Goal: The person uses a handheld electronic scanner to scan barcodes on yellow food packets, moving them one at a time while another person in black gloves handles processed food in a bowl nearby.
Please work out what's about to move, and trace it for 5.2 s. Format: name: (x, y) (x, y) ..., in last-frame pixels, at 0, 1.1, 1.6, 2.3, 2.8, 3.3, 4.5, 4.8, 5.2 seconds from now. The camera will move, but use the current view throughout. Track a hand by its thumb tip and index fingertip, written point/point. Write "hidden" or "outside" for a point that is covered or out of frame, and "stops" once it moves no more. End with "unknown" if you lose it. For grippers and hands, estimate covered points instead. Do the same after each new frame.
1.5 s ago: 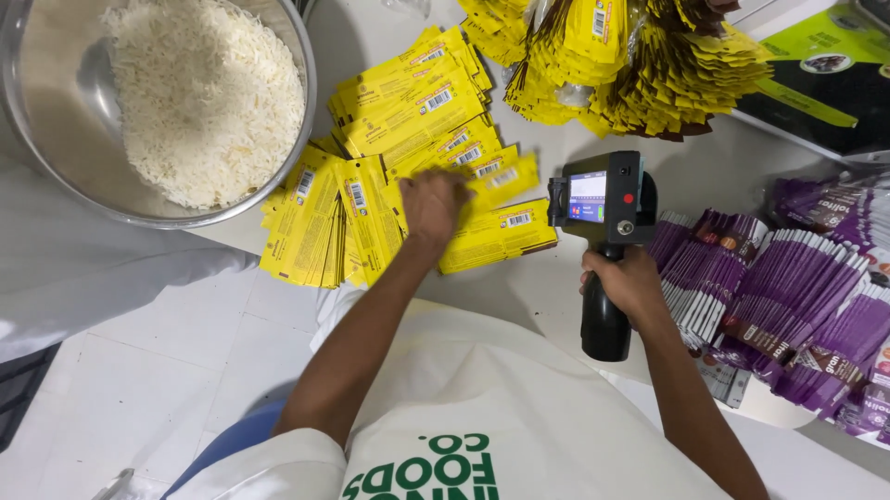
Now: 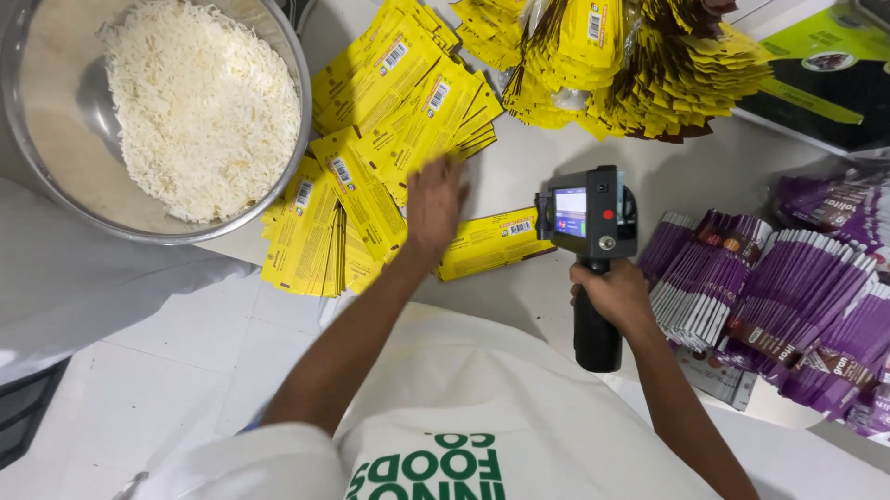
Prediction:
black handheld scanner: (595, 250) (612, 237) (549, 244) (600, 234) (532, 238) (549, 241) (571, 237) (601, 235) (593, 237)
yellow food packet: (492, 237) (493, 232) (449, 174) (449, 174) hidden hidden hidden hidden hidden
yellow food packet: hidden hidden (484, 242) (481, 213) (439, 175) hidden hidden hidden hidden
yellow food packet: hidden hidden hidden hidden hidden hidden (490, 238) (490, 238) (467, 194)
left hand: (467, 190)/(464, 170) (459, 231)/(458, 229) (464, 237)/(459, 223) (441, 220)/(438, 217) (462, 235)/(459, 225) (461, 236)/(458, 220) (461, 243)/(456, 230) (459, 241)/(455, 229) (428, 212)/(424, 210)
right hand: (559, 273)/(583, 278) (574, 265)/(589, 267) (529, 270)/(541, 274) (563, 262)/(578, 265) (513, 264)/(528, 267) (521, 265)/(537, 272) (546, 261)/(560, 264) (568, 263)/(578, 265) (557, 267)/(574, 270)

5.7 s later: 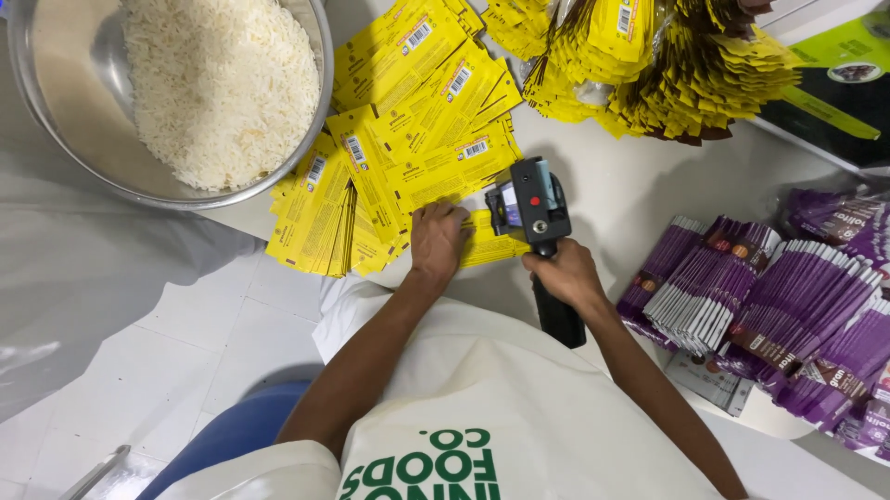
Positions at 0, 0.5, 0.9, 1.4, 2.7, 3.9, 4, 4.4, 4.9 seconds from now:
black handheld scanner: (540, 236) (616, 231) (614, 232) (618, 233) (618, 236) (615, 234) (617, 234) (551, 240) (590, 232)
yellow food packet: hidden (507, 229) (507, 229) (504, 209) hidden hidden hidden hidden hidden
yellow food packet: hidden hidden hidden hidden hidden (506, 233) (506, 230) (452, 169) hidden
left hand: (471, 231)/(468, 218) (471, 231)/(466, 217) (469, 226)/(465, 218) (457, 209)/(455, 208) (465, 233)/(462, 229) stops
right hand: (520, 260)/(534, 264) (581, 259)/(588, 264) (579, 256)/(589, 263) (582, 259)/(589, 268) (582, 261)/(591, 268) (580, 261)/(588, 267) (579, 260)/(588, 268) (535, 264)/(544, 269) (566, 255)/(578, 260)

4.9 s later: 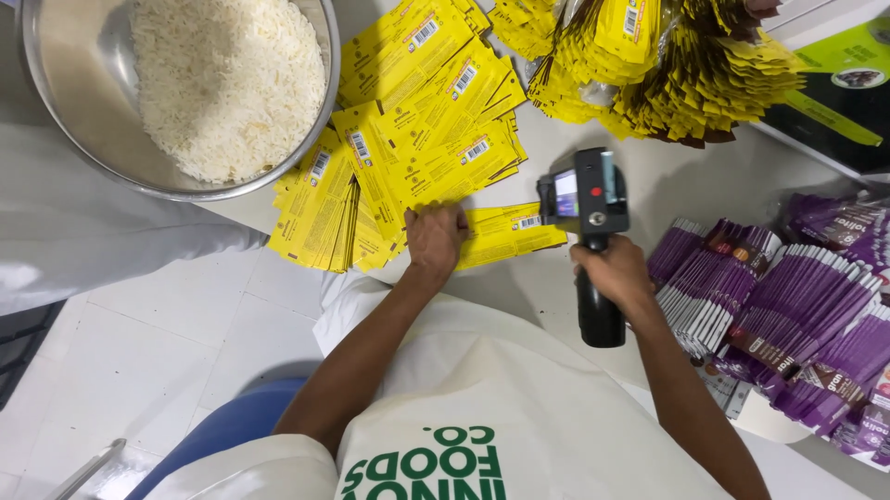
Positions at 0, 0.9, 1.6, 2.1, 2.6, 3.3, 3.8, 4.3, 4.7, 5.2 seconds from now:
black handheld scanner: (592, 231) (595, 231) (613, 239) (545, 241) (601, 232) (557, 238) (555, 238) (596, 231) (539, 239) (603, 231)
yellow food packet: hidden (504, 231) (506, 229) (450, 160) hidden hidden hidden hidden hidden hidden
yellow food packet: hidden hidden hidden (488, 236) (505, 232) (449, 160) hidden hidden hidden hidden
yellow food packet: hidden hidden hidden hidden hidden hidden (493, 234) (502, 220) (463, 175) (463, 175)
right hand: (568, 253)/(580, 259) (569, 255)/(579, 259) (575, 261)/(590, 269) (528, 266)/(542, 268) (577, 253)/(586, 259) (539, 260)/(552, 266) (535, 261)/(547, 268) (568, 250)/(579, 262) (520, 263)/(535, 268) (569, 252)/(581, 259)

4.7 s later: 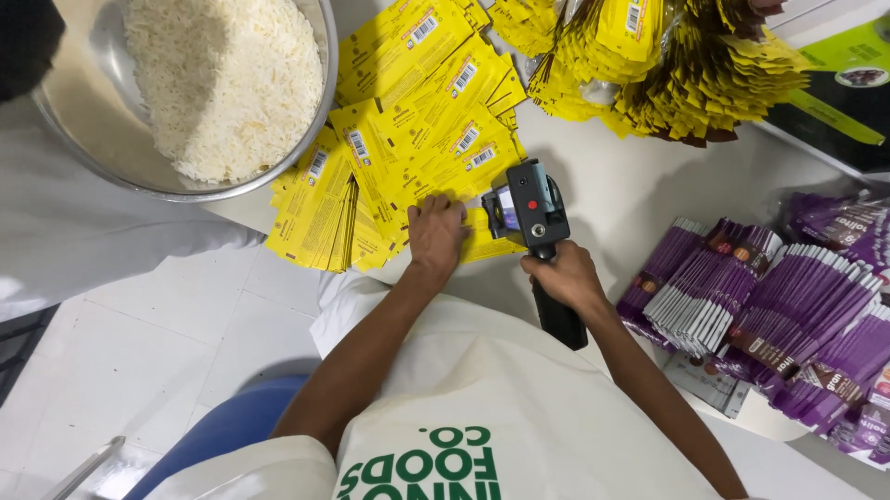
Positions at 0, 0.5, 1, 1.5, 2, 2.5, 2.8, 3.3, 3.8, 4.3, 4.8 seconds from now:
black handheld scanner: (537, 237) (602, 230) (603, 233) (609, 234) (604, 236) (603, 238) (562, 234) (582, 225) (535, 235) (584, 233) (569, 230)
yellow food packet: hidden hidden (504, 226) (504, 226) (500, 222) (494, 204) (457, 161) hidden hidden hidden hidden
yellow food packet: hidden hidden hidden hidden hidden hidden hidden hidden (487, 233) (469, 162) (464, 159)
left hand: (469, 231)/(463, 223) (466, 236)/(462, 213) (463, 237)/(461, 214) (461, 233)/(458, 221) (462, 219)/(462, 218) (450, 203)/(452, 199) (472, 227)/(468, 206) (464, 220)/(462, 215) (469, 227)/(466, 215) (440, 183)/(429, 163) (470, 223)/(469, 212)
right hand: (518, 262)/(533, 266) (567, 250)/(579, 257) (572, 254)/(581, 262) (571, 258)/(583, 265) (572, 258)/(584, 265) (567, 258)/(580, 268) (540, 256)/(551, 264) (559, 247)/(571, 251) (520, 256)/(535, 259) (556, 254)/(570, 261) (547, 252)/(562, 254)

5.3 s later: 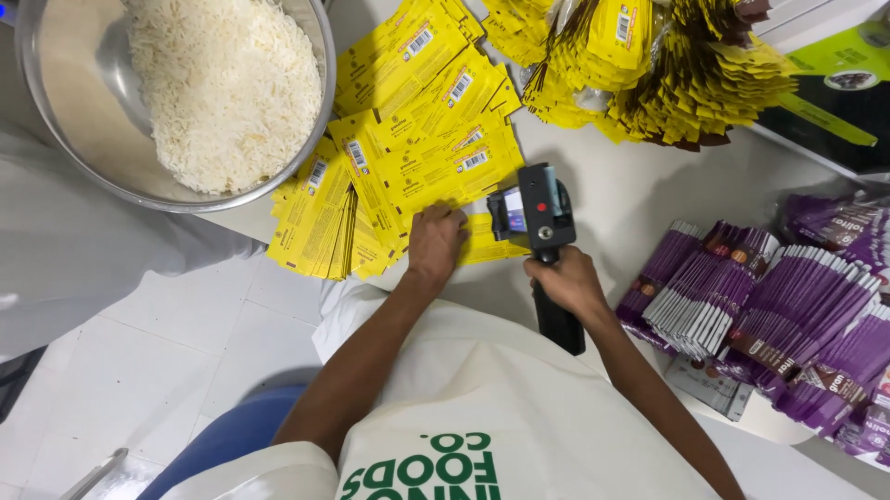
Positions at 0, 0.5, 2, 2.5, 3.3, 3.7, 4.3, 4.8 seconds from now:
black handheld scanner: (542, 242) (600, 239) (529, 245) (599, 238) (578, 242) (553, 244) (593, 240) (612, 239)
yellow food packet: (487, 239) (501, 227) hidden hidden hidden hidden hidden hidden
yellow food packet: hidden hidden (480, 241) (500, 233) (452, 170) hidden hidden hidden
left hand: (468, 234)/(465, 224) (460, 224)/(458, 220) (460, 236)/(456, 229) (455, 232)/(453, 230) (461, 235)/(458, 228) (467, 229)/(462, 210) (462, 235)/(460, 226) (623, 404)/(640, 369)
right hand: (522, 266)/(536, 269) (564, 260)/(584, 264) (513, 271)/(526, 275) (564, 261)/(578, 264) (552, 264)/(565, 268) (534, 268)/(544, 271) (566, 260)/(579, 265) (573, 258)/(576, 268)

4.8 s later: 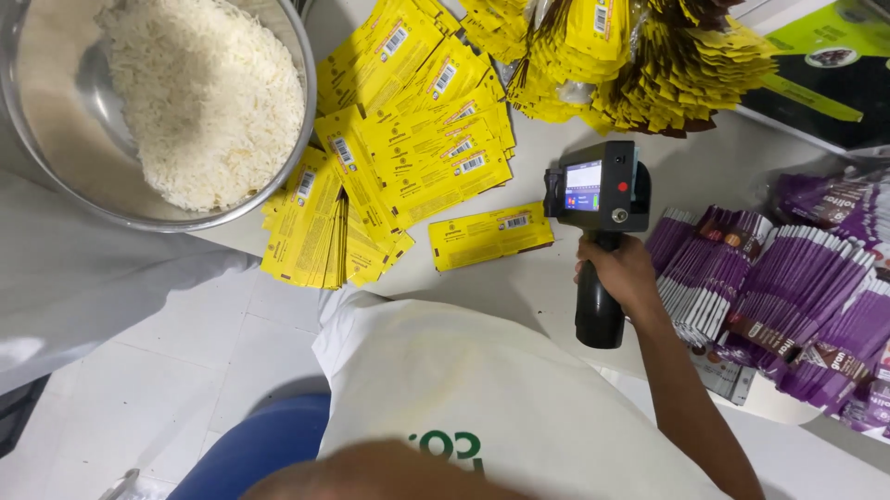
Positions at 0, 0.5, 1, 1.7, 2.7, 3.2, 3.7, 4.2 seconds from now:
black handheld scanner: (602, 228) (607, 234) (591, 237) (534, 229) (587, 232) (593, 241) (533, 241) (597, 238)
yellow food packet: (489, 233) (495, 227) (491, 212) (445, 177) hidden hidden hidden hidden
yellow food packet: hidden hidden hidden hidden (491, 233) (458, 182) (442, 171) (442, 171)
yellow food packet: hidden hidden hidden hidden hidden (484, 240) (484, 240) (476, 204)
left hand: (614, 391)/(628, 356) (463, 228)/(458, 227) (464, 212)/(464, 206) (461, 230)/(458, 214) (458, 233)/(454, 226) (420, 196)/(416, 184) (461, 239)/(457, 226) (438, 212)/(434, 206)
right hand: (565, 249)/(568, 259) (566, 260)/(579, 261) (560, 260)/(571, 266) (519, 250)/(533, 256) (558, 253)/(576, 258) (560, 266)/(574, 271) (514, 265)/(530, 273) (560, 261)/(577, 266)

